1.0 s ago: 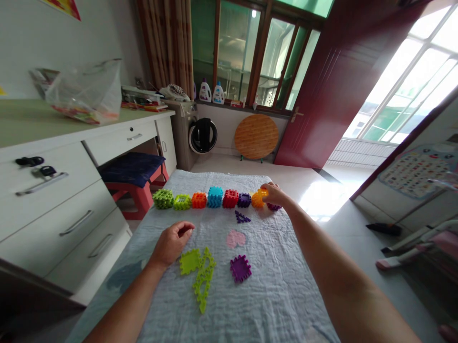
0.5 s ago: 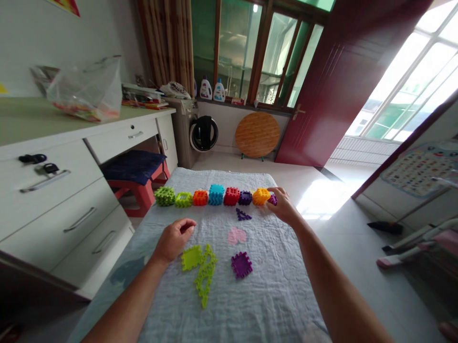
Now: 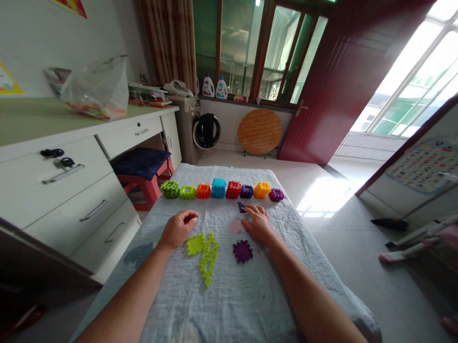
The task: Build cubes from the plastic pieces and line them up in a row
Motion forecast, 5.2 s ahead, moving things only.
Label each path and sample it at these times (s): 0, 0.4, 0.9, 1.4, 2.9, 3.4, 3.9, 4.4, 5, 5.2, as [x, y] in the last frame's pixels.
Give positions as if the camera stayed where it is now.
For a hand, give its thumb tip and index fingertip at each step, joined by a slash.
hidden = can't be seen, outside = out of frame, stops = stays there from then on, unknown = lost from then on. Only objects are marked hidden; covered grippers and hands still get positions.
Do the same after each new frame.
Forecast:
dark violet triangle tile: [242, 208] [246, 216] [255, 198] [247, 188] hidden hidden hidden hidden hidden hidden
purple square tile: [243, 252] [243, 252] [243, 252] [243, 252] [260, 229] [279, 191] [277, 192] hidden hidden hidden
lime green square tile: [195, 245] [195, 245] [195, 245] [195, 245] [195, 245] [195, 245] [195, 245] [195, 244] [198, 227] [197, 227]
left hand: [197, 219]/[198, 218] [198, 219]/[199, 218] [197, 218]/[199, 218] [198, 217]/[199, 216] [197, 220]/[199, 219] [197, 219]/[198, 219] [197, 219]/[200, 218] [195, 247]/[201, 228] [193, 230]/[198, 231] [193, 231]/[194, 216]
right hand: [243, 221]/[242, 211] [254, 222]/[248, 219] [254, 201]/[251, 197] [250, 194]/[247, 192] [260, 235]/[258, 224] [281, 197]/[278, 186] [276, 194]/[274, 182] [207, 246]/[199, 237] [220, 231]/[215, 229] [223, 228]/[218, 226]

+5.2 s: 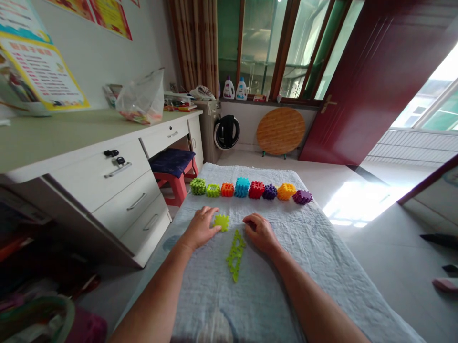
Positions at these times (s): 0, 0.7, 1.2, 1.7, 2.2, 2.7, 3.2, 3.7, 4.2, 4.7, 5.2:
lime green square tile: [222, 223] [218, 208] [215, 185] [215, 186] hidden hidden hidden hidden hidden hidden hidden
lime green triangle tile: [237, 244] [237, 244] [237, 244] [237, 244] [237, 244] [238, 241] [250, 227] [250, 226] [250, 229] stops
lime green triangle tile: [233, 265] [233, 265] [233, 265] [233, 265] [235, 269] [233, 247] [232, 234] [229, 229] [237, 232] stops
left hand: [220, 226]/[220, 212] [215, 216]/[221, 205] [209, 189]/[215, 182] [209, 193]/[216, 186] [237, 259]/[237, 245] [226, 253]/[237, 231] [241, 241]/[241, 231] [230, 236]/[227, 231] [235, 243]/[238, 224] [237, 244]/[236, 217] [237, 244]/[236, 217]
right hand: [248, 227]/[243, 224] [252, 225]/[247, 223] [251, 225]/[246, 222] [250, 226]/[245, 223] [250, 226]/[245, 222] [245, 248]/[235, 235] [255, 221]/[254, 228] [255, 232]/[253, 225] [255, 239]/[249, 226] [260, 241]/[249, 225] [262, 242]/[251, 228]

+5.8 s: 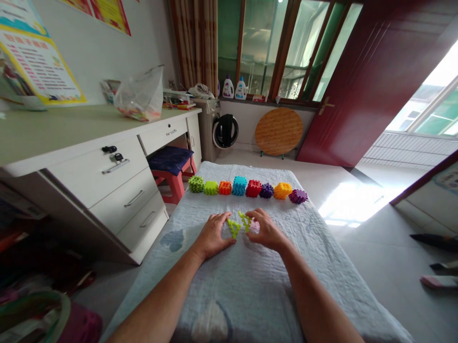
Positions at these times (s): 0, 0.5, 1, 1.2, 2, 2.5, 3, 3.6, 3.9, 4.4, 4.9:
lime green triangle tile: [234, 228] [233, 228] [236, 228] [233, 226] [213, 185] [215, 184] hidden hidden hidden hidden hidden
left hand: [235, 241]/[233, 214] [234, 244]/[231, 212] [237, 241]/[236, 223] [230, 239]/[234, 226] [209, 192]/[215, 184] [211, 190]/[216, 181] [214, 192]/[220, 176] [232, 225]/[236, 217] [231, 224]/[234, 222] [226, 219]/[229, 216] [227, 220]/[230, 218]
right hand: [249, 234]/[244, 217] [236, 239]/[233, 218] [256, 221]/[252, 213] [257, 221]/[253, 214] stops

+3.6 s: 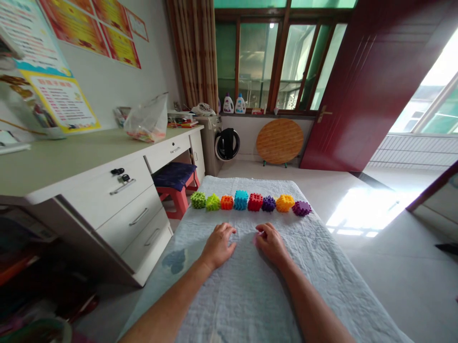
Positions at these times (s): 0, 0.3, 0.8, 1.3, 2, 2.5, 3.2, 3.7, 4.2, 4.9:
olive green stack of plastic tiles: [198, 200] [198, 200] [198, 200] [198, 200] [198, 200] [198, 200] [198, 200] [198, 200] [200, 203] [236, 244]
left hand: [234, 243]/[237, 234] [233, 242]/[235, 239] [227, 237]/[230, 233] [228, 237]/[231, 235] [228, 238]/[231, 236] [228, 238]/[232, 236] [229, 237]/[232, 235] [206, 195]/[204, 192] [213, 195]/[208, 198] [239, 225]/[239, 223]

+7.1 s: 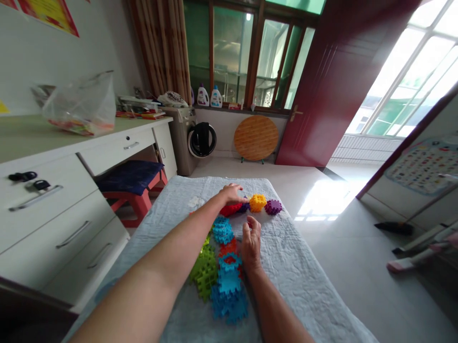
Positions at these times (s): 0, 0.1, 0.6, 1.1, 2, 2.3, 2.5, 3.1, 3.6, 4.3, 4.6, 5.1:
red stack of plastic tiles: [231, 208] [231, 211] [230, 232] [199, 232] stops
dark violet stack of plastic tiles: [244, 207] [246, 204] [240, 230] [229, 232] [238, 236] stops
yellow stack of plastic tiles: [258, 203] [258, 203] [258, 203] [258, 203] [258, 203] [258, 203] [258, 203] [258, 203] [258, 203] [258, 203] [255, 204] [257, 218]
purple stack of plastic tiles: [273, 207] [273, 207] [273, 207] [273, 207] [270, 206] [270, 211] [271, 214] [267, 217] [264, 216] [190, 252] stops
left hand: [246, 204]/[243, 192] [246, 212]/[247, 199] [236, 246]/[245, 224] [207, 314]/[215, 252] [201, 242]/[203, 227] [206, 254]/[202, 226] [207, 259]/[204, 230] [210, 259]/[211, 239] [211, 256]/[209, 237] [215, 262]/[207, 226] [210, 253]/[210, 237] [210, 254]/[209, 234]
right hand: [248, 225]/[247, 219] [249, 225]/[248, 219] [252, 223]/[250, 218] [222, 238]/[226, 225] [262, 205]/[264, 199] unknown

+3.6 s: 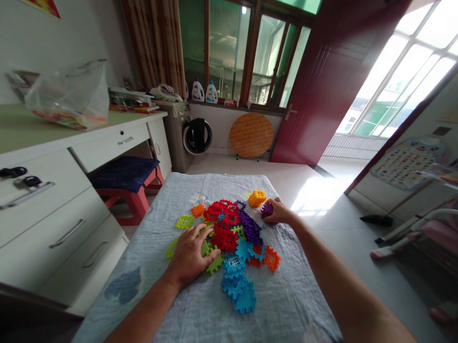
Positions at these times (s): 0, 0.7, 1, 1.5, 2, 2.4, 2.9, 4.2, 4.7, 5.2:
yellow stack of plastic tiles: [257, 198] [257, 198] [255, 198] [257, 212] [255, 211] [232, 212] [225, 232] [221, 229] [214, 224] [214, 224]
purple stack of plastic tiles: [267, 210] [215, 240] [215, 240] [215, 240] [215, 240] [215, 240] [215, 240] [217, 246] [226, 245] [226, 245]
left hand: [217, 248]/[214, 230] [223, 253]/[214, 220] [218, 245]/[216, 231] [217, 246]/[215, 228] [221, 253]/[218, 230] [221, 251]/[210, 218] [215, 246]/[215, 229] [219, 245]/[210, 212] [196, 230]/[193, 212] [210, 270]/[203, 218]
right hand: [265, 220]/[265, 204] [233, 212]/[235, 200] [254, 207]/[256, 184] [255, 209]/[251, 195] [251, 214]/[254, 203] [234, 213]/[238, 201] [251, 207]/[250, 198] [227, 233]/[226, 208] [245, 215]/[251, 204] [242, 221]/[253, 210]

